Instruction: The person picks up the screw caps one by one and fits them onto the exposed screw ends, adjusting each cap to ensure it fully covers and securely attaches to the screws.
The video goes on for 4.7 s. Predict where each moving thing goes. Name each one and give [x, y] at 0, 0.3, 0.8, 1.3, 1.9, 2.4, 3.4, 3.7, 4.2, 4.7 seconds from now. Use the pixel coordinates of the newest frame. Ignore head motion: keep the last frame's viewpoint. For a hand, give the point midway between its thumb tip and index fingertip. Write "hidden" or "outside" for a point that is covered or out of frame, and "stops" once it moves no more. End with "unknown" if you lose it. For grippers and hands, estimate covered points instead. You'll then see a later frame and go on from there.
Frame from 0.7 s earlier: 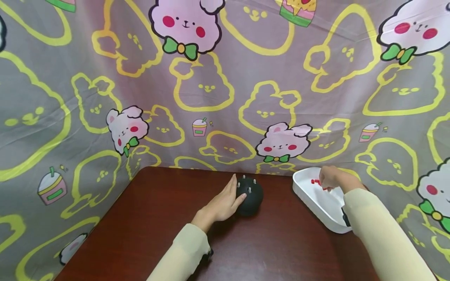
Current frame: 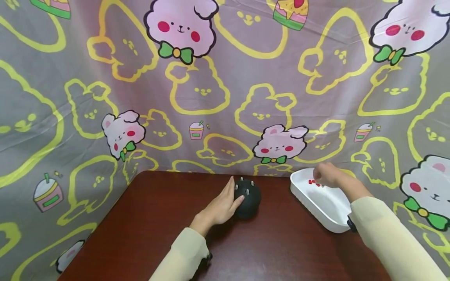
red screw cap: hidden hidden hidden hidden hidden hidden [267, 175] [262, 175] [256, 176] [251, 178]
right hand: [317, 183] [316, 180] [308, 179] [300, 179] [290, 179] [281, 177] [265, 176] [260, 176] [254, 176] [250, 179]

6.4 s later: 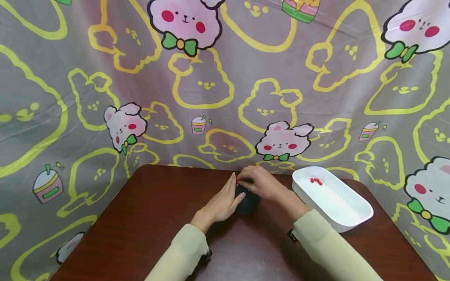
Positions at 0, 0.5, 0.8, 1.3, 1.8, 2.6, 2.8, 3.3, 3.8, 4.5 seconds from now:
right hand: [237, 183] [237, 185] [237, 185] [237, 184] [240, 185] [251, 183] [254, 182] [264, 182] [276, 178] [294, 174]

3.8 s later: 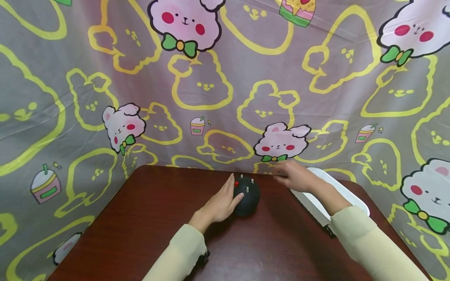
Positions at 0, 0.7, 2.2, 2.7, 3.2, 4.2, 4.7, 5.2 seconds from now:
red screw cap: [310, 181] [310, 181] [310, 181] [310, 184] [311, 186] [306, 180] [303, 176] [290, 170]
right hand: [274, 179] [291, 176] [312, 180] unknown

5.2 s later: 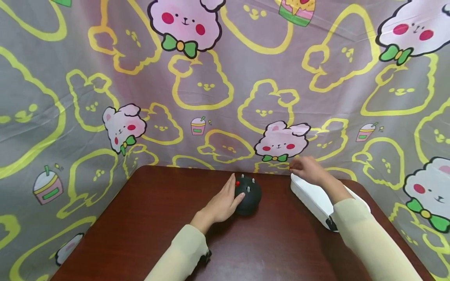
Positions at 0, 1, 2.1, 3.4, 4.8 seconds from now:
red screw cap: [290, 169] [268, 169] [253, 169] [244, 175] [243, 175]
right hand: [290, 171] [267, 170] [252, 170] [242, 177] [244, 175]

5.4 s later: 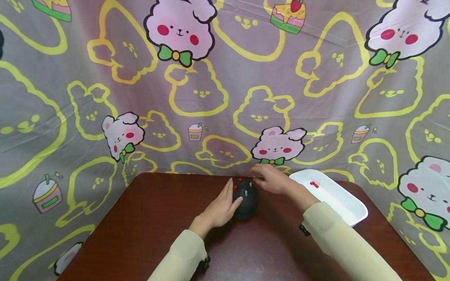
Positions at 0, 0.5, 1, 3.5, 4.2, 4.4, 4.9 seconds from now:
right hand: [250, 179] [266, 181] [282, 180] unknown

